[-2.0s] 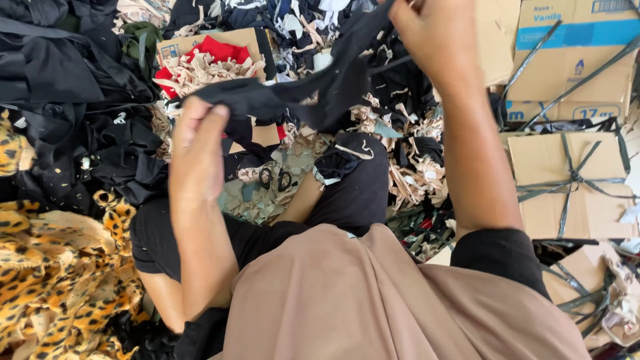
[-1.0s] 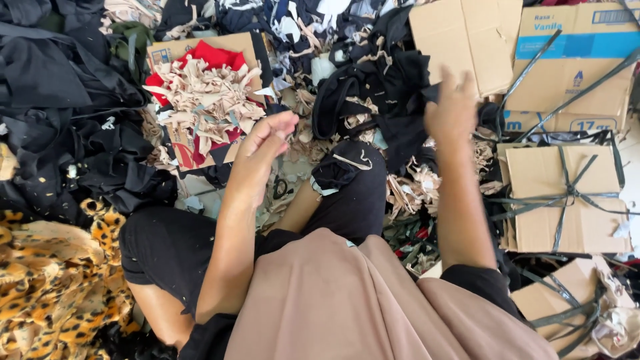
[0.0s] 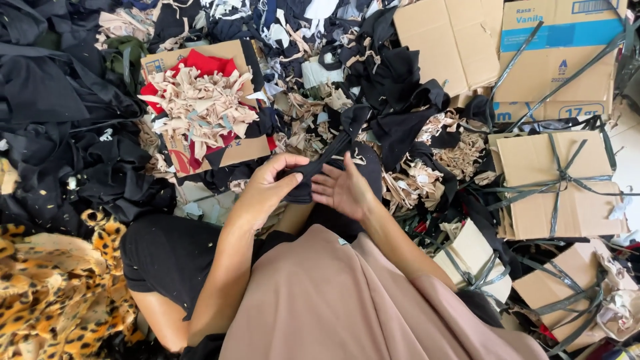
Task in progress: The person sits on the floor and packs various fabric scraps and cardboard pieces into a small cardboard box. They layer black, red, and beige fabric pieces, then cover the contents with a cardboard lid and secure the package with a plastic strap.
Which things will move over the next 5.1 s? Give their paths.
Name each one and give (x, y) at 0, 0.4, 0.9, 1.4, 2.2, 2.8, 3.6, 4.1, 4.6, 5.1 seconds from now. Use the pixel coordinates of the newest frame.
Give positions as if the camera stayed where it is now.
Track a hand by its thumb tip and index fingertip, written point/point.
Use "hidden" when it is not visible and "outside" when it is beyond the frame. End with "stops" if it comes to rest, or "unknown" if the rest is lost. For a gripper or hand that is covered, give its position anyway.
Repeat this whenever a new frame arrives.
bunch of black fabric strips: (328, 152) (342, 150) (351, 145) (268, 158) (288, 150) (272, 157) (90, 29) (188, 119) (204, 109) (195, 113)
left hand: (304, 178)/(310, 161) (290, 181)/(294, 161) (336, 172)/(307, 111) (291, 178)/(305, 164) (186, 179)/(203, 165) (301, 177)/(300, 140) (169, 111)/(150, 84) (127, 136)/(121, 126) (223, 146)/(188, 122) (218, 136)/(193, 120)
right hand: (347, 152)/(317, 168) (373, 105)/(378, 105) (377, 176)/(378, 177) (306, 170)/(289, 130) (421, 105)/(413, 102) (290, 203)/(278, 177) outside (219, 80)/(232, 85) (238, 70)/(229, 58) (197, 106)/(202, 87)

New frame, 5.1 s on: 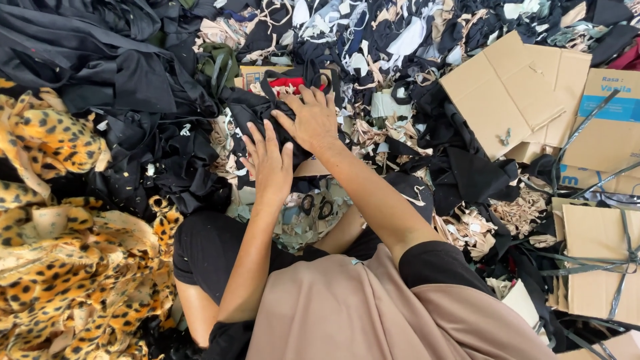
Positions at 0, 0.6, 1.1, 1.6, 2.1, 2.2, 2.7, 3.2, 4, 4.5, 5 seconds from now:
bunch of black fabric strips: (272, 120) (281, 114) (286, 119) (275, 116) (283, 116) (283, 114) (295, 120) (271, 131) (271, 131) hidden hidden
printed cardboard lid: (502, 95) (502, 95) (502, 95) (502, 95) (502, 95) (502, 95) (495, 102) (498, 113) (365, 57) (293, 128) (280, 127)
left hand: (287, 146)/(267, 126) (282, 135)/(262, 114) (290, 143)/(273, 120) (280, 139)/(258, 120) (274, 136)/(253, 116) (273, 138)/(252, 118) (288, 143)/(264, 123) (434, 114)/(416, 93) (220, 113)/(221, 96) (258, 150)/(235, 124) (260, 148)/(244, 128)
right hand: (275, 114)/(282, 97) (286, 82)/(296, 77) (310, 88)/(320, 84) (287, 82)/(299, 57) (343, 96)/(354, 74) (424, 98)/(442, 85) (494, 142)/(502, 144) (511, 160)/(516, 158) (420, 104)/(422, 106) (349, 111)/(349, 122) (278, 132)/(272, 105)

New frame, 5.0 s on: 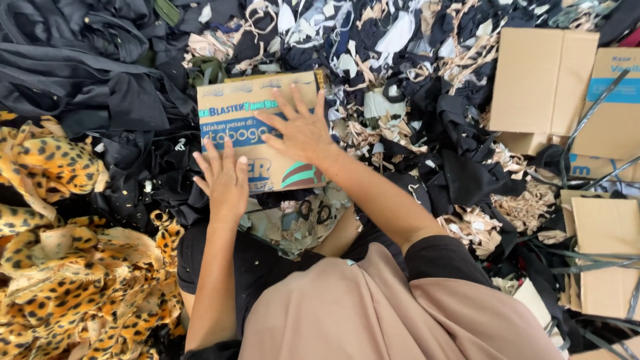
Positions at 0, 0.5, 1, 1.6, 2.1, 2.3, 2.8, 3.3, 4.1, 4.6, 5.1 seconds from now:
printed cardboard lid: (262, 132) (276, 122) (268, 120) (267, 123) (268, 116) (269, 120) (268, 112) (276, 120) (271, 123) stops
left hand: (243, 155)/(229, 136) (258, 141)/(243, 121) (255, 148)/(240, 128) (265, 128)/(247, 110) (258, 132)/(241, 112) (263, 133)/(249, 112) (261, 128)/(245, 110) (279, 125)/(261, 100) (272, 129)/(255, 104) (269, 134)/(253, 112) (269, 135)/(254, 112)
right hand: (262, 137)/(255, 110) (291, 107)/(315, 61) (268, 114)/(276, 86) (285, 137)/(268, 112) (319, 116)/(310, 104) (313, 123)/(302, 115) (324, 92)/(318, 88) (318, 109)/(324, 88) (332, 138)/(328, 128) (355, 142)/(360, 123) (344, 146)/(352, 140)

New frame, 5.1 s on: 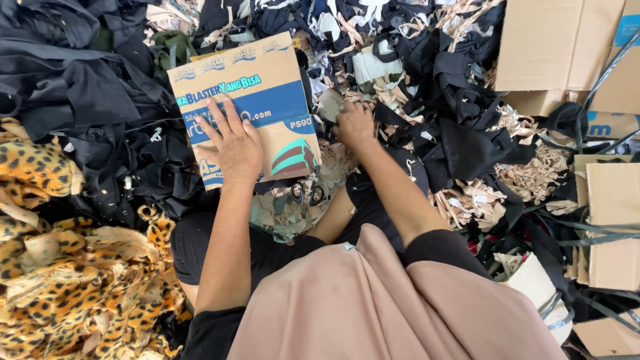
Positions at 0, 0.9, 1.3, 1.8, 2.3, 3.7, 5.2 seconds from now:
printed cardboard lid: (244, 110) (220, 139) (200, 143) (184, 161) (180, 148) (200, 144) (198, 141)
dark plastic strap: hidden (254, 120) (247, 133) (233, 131) (222, 138) (235, 114) (234, 112)
left hand: (244, 122)/(224, 98) (246, 123)/(228, 100) (245, 122)/(235, 104) (239, 127)/(244, 116) (237, 132)/(244, 121) (231, 117)/(236, 116) (240, 107)/(243, 115)
right hand: (332, 126)/(341, 118) (190, 121)/(200, 127) (194, 132)/(209, 134) (153, 151)/(201, 140) (188, 73)/(174, 60) (230, 120)/(219, 110) (242, 122)/(232, 127)

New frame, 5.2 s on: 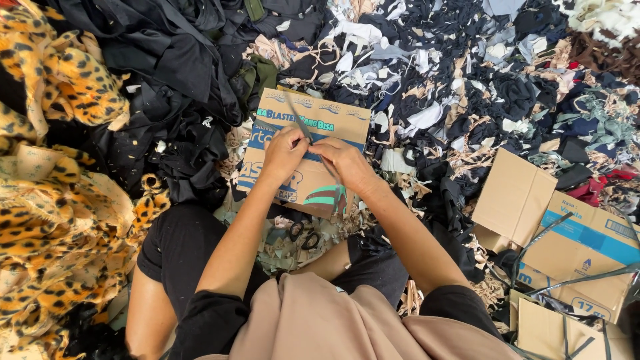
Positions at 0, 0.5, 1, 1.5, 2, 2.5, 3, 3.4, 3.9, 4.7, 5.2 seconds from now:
dark plastic strap: (310, 142) (315, 145) (310, 135) (311, 135) (315, 124) (314, 128) (318, 134) (333, 138) (325, 161) (302, 153) (302, 142)
left hand: (309, 141)/(305, 148) (306, 141)/(308, 143) (306, 140)/(312, 138) (305, 137)/(310, 136) (310, 135)/(317, 133) (292, 145)/(302, 146) (293, 154)/(298, 161) (302, 160)/(304, 165) (302, 164)/(306, 171) (283, 157)/(292, 161) (290, 144)/(298, 143)
right hand: (322, 153)/(313, 152) (314, 144)/(326, 136) (318, 136)/(324, 140) (310, 140)/(316, 144) (314, 137)/(322, 145) (346, 120)/(352, 126) (367, 121)/(366, 126) (429, 99)/(434, 99) (345, 153)/(353, 164) (351, 105)/(347, 108) (307, 144)/(310, 138)

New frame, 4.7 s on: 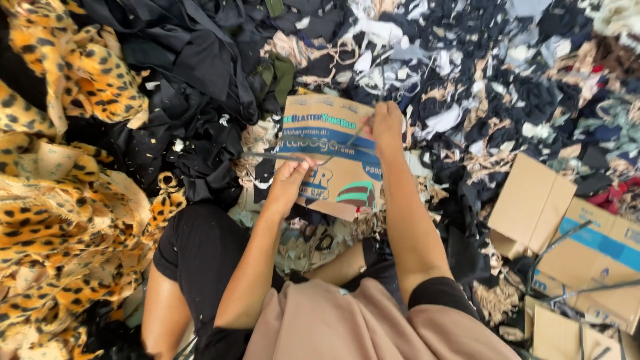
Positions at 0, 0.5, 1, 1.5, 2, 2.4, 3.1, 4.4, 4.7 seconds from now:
dark plastic strap: (325, 155) (328, 146) (340, 141) (341, 148) (330, 148) (340, 146) (329, 151) (356, 122) (343, 126)
left hand: (308, 160)/(316, 164) (317, 147)/(324, 147) (338, 142)/(338, 147) (328, 140)/(336, 146) (332, 148)/(333, 159) (330, 151)/(337, 162) (323, 162)/(320, 178) (338, 150)/(334, 138) (336, 157)/(338, 157)
right hand: (377, 106)/(372, 110) (333, 147)/(336, 141) (332, 155)/(335, 150) (367, 136)/(370, 140) (338, 155)/(342, 152) (349, 141)/(348, 131) (358, 105)/(360, 108) (352, 130)/(349, 131) (347, 132)/(340, 131)

